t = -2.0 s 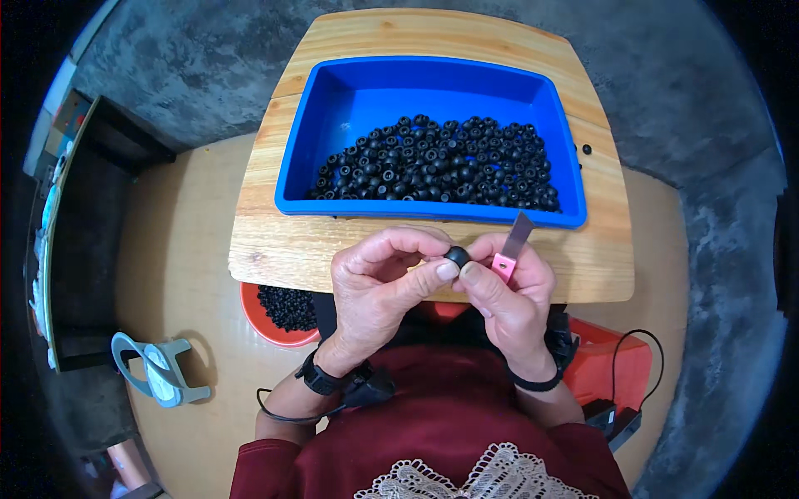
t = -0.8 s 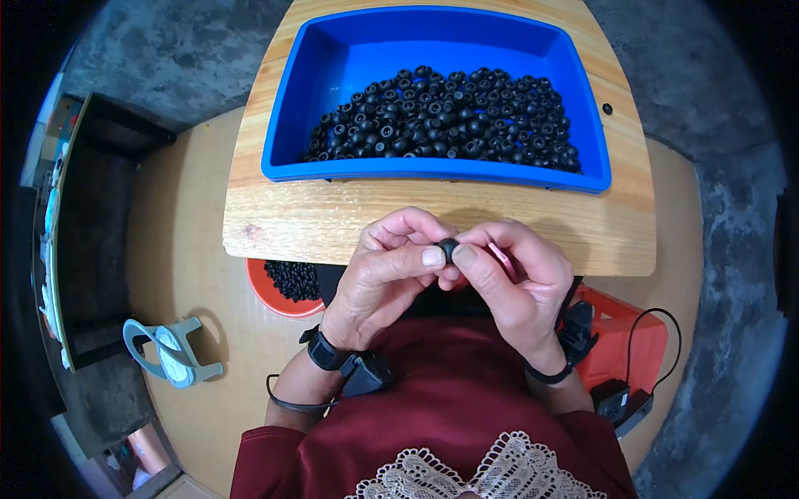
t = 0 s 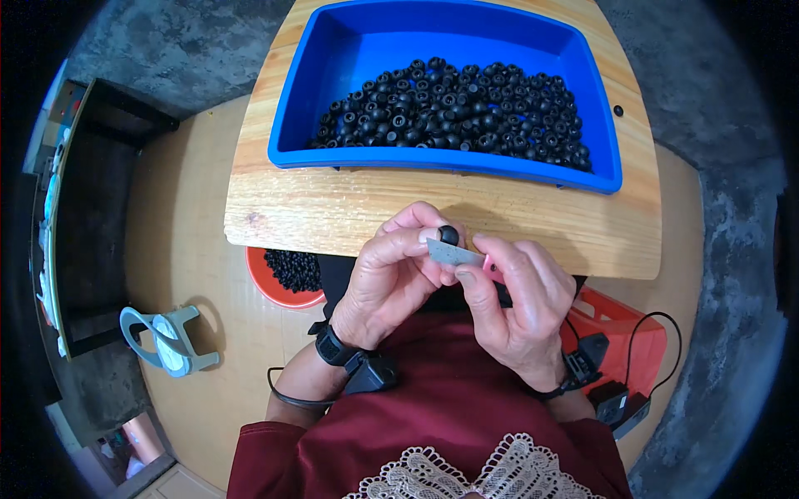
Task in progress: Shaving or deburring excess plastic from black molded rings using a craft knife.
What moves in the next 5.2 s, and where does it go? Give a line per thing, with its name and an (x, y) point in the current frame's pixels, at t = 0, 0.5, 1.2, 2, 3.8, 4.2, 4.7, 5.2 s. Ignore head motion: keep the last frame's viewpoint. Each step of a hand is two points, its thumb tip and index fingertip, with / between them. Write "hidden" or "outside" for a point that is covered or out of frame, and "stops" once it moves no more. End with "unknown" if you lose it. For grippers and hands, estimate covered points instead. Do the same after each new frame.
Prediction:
pink-handled craft knife: (479, 259) (477, 257) (503, 238) (537, 136) (512, 233) (507, 225) (493, 251) (487, 249)
black plastic ring: (448, 236) (449, 237) (447, 245) (455, 218) hidden hidden hidden hidden
left hand: (424, 229)/(437, 228) (424, 232)/(438, 230) (430, 237)/(446, 231) (437, 208)/(457, 194) (455, 225)/(463, 214) (449, 229)/(458, 222) (438, 226)/(447, 221) (434, 227)/(446, 224)
right hand: (463, 264)/(484, 244) (463, 263)/(481, 244) (501, 244)/(509, 238) (534, 137)/(541, 140) (483, 229)/(491, 218) (483, 228)/(489, 224) (475, 255)/(494, 239) (474, 254)/(489, 237)

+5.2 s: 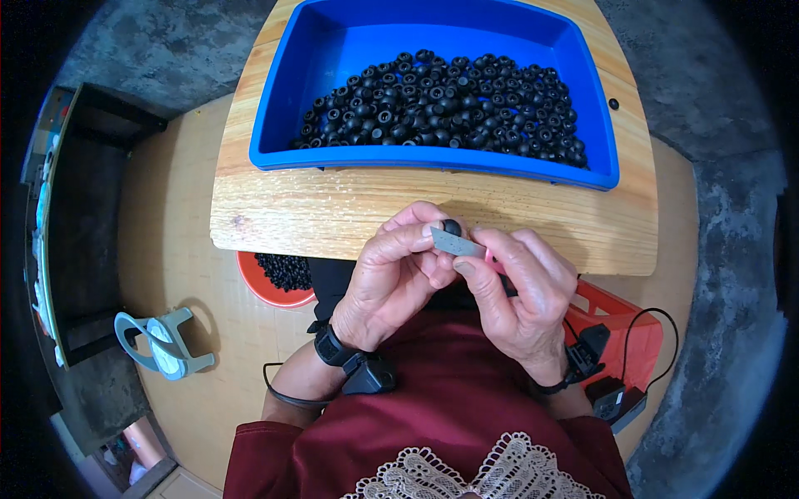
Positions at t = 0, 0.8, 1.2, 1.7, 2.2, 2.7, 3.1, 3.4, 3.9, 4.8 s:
pink-handled craft knife: (479, 251) (509, 223) (485, 231) (496, 233) (471, 249) (473, 247) (524, 171) (524, 122) (495, 116) (513, 207)
black plastic ring: hidden (407, 264) (410, 263) (403, 260) (402, 258) (404, 259) (407, 259) (418, 258) (419, 255) (428, 259)
black plastic ring: (451, 228) (445, 241) (449, 239) (442, 234) (442, 226) (443, 227) (440, 222) (440, 218) (432, 215) hidden
left hand: (423, 228)/(436, 224) (427, 231)/(437, 240) (434, 227)/(444, 234) (423, 226)/(434, 233) (416, 225)/(431, 223) (420, 222)/(433, 222) (421, 212)/(439, 204) (423, 203)/(442, 202) (419, 190)/(443, 204) (451, 222)/(457, 199)
right hand: (466, 256)/(481, 238) (501, 231)/(512, 225) (461, 236)/(475, 230) (475, 235)/(485, 228) (453, 255)/(473, 237) (462, 250)/(478, 233) (528, 185)/(541, 184) (524, 128)/(532, 125) (494, 131)/(508, 125) (479, 221)/(475, 203)

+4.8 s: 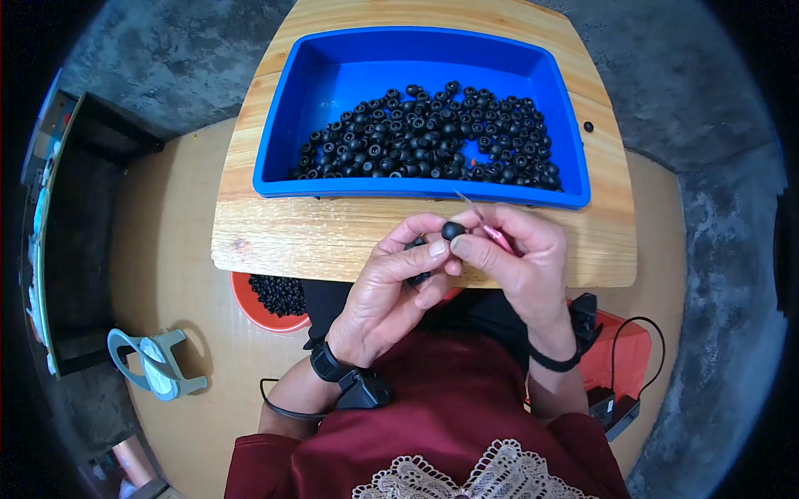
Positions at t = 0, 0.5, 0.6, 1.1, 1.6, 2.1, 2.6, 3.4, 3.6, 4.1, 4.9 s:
pink-handled craft knife: (489, 230) (497, 255) (497, 257) (495, 253) (471, 269) (466, 269) (487, 247) (463, 270) (466, 266) (476, 251) (498, 147)
black plastic ring: (453, 232) (450, 243) (452, 245) (452, 250) (444, 248) (441, 253) (438, 260) (435, 250) (436, 251) (434, 255) (432, 239)
left hand: (434, 245)/(440, 224) (433, 245)/(445, 227) (433, 248)/(448, 230) (437, 252)/(449, 241) (424, 247)/(437, 243) (420, 248)/(432, 246) (421, 254)/(430, 256) (412, 248)/(425, 244) (413, 251)/(424, 247) (416, 246)/(427, 252) (414, 229)/(433, 221)
right hand: (459, 243)/(455, 227) (464, 252)/(470, 243) (465, 253)/(473, 242) (471, 249)/(478, 249) (459, 274)/(473, 264) (458, 275)/(470, 265) (488, 253)/(495, 247) (449, 276)/(465, 263) (454, 273)/(469, 261) (463, 255)/(476, 247) (493, 151)/(498, 151)

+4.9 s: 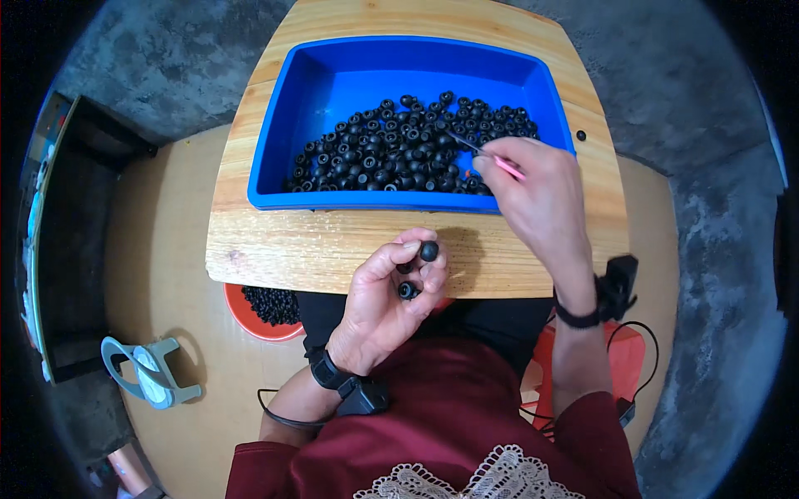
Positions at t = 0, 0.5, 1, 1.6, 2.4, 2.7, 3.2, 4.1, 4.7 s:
pink-handled craft knife: (493, 158) (458, 155) (486, 237) (484, 255) (468, 262) (458, 274) (456, 275) (466, 257) (476, 150)
black plastic ring: hidden hidden (446, 244) (449, 256) (432, 257) (432, 254) (431, 258) (430, 261) (415, 246)
left hand: (409, 240)/(429, 233) (411, 231)/(422, 240) (424, 241)/(436, 231) (431, 249)/(441, 248) (415, 254)/(422, 253) (409, 255)/(422, 248) (409, 259)/(420, 252) (412, 252)/(420, 257) (396, 234)/(417, 226)
right hand: (488, 162)/(494, 162) (466, 171)/(474, 175) (458, 243)/(457, 231) (456, 269)/(455, 240) (465, 269)/(471, 252) (452, 280)/(460, 263) (450, 282)/(459, 264) (448, 264)/(457, 253) (469, 158)/(468, 151)

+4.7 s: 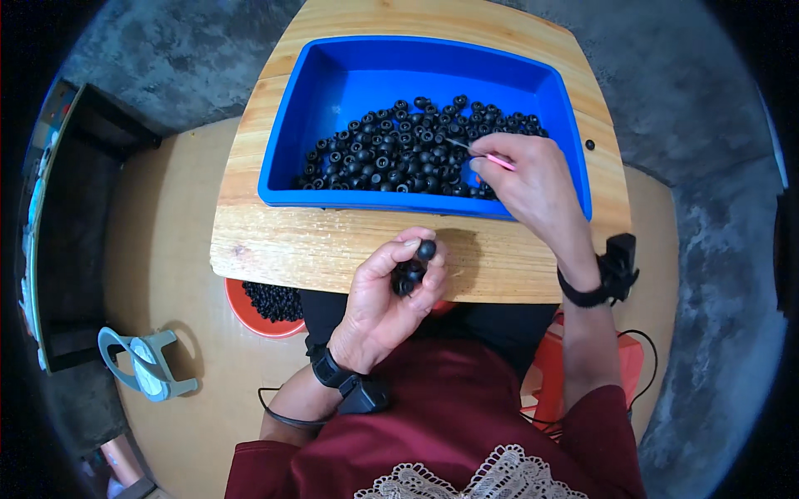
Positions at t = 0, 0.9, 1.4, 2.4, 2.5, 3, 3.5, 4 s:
pink-handled craft knife: (488, 156) (474, 258) (481, 265) (468, 282) (468, 282) (464, 282) (483, 259) (503, 249)
black plastic ring: hidden (446, 247) (448, 257) (441, 261) (440, 261) (437, 263) (435, 269) (435, 269)
left hand: (407, 237)/(428, 229) (429, 251)/(438, 237) (427, 251)/(438, 244) (420, 261)/(429, 255) (419, 261)/(428, 255) (416, 263)/(424, 259) (416, 260)/(428, 257) (416, 261)/(430, 256)
right hand: (481, 164)/(480, 157) (460, 266)/(467, 246) (460, 267)/(470, 256) (457, 288)/(470, 275) (456, 287)/(469, 274) (455, 290)/(466, 273) (477, 268)/(488, 260) (482, 243)/(492, 245)

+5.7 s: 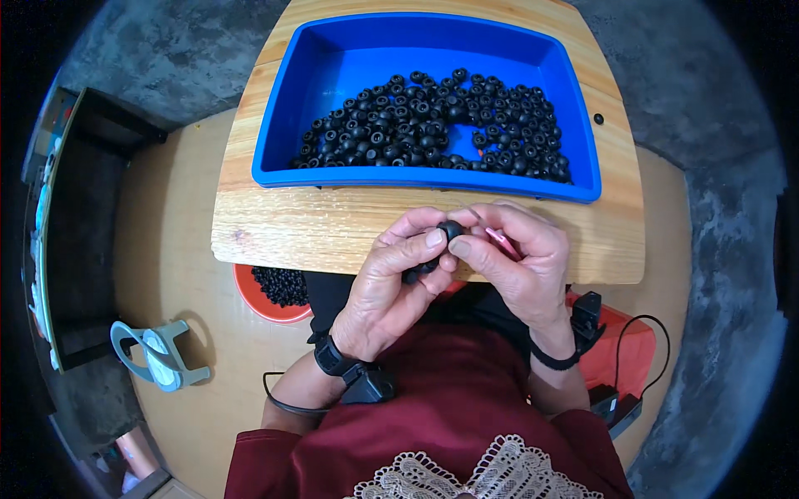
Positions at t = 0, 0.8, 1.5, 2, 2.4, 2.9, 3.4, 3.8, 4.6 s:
pink-handled craft knife: (494, 235) (476, 253) (467, 253) (492, 230) (484, 237) (514, 171) (446, 125) (445, 131) (469, 234)
black plastic ring: (451, 232) (442, 232) (442, 232) (437, 240) (434, 238) (426, 227) (416, 220) hidden hidden
left hand: (432, 233)/(437, 218) (420, 232)/(429, 225) (418, 237)/(428, 226) (418, 237)/(430, 235) (414, 235)/(430, 231) (405, 219)/(423, 204) (399, 202)/(417, 205) (397, 202)/(416, 205) (434, 226)/(444, 214)
right hand: (460, 244)/(461, 219) (468, 257)/(478, 245) (459, 257)/(472, 245) (489, 235)/(499, 229) (479, 243)/(490, 236) (496, 174)/(511, 165) (449, 135)/(450, 118) (456, 142)/(458, 127) (449, 240)/(467, 216)

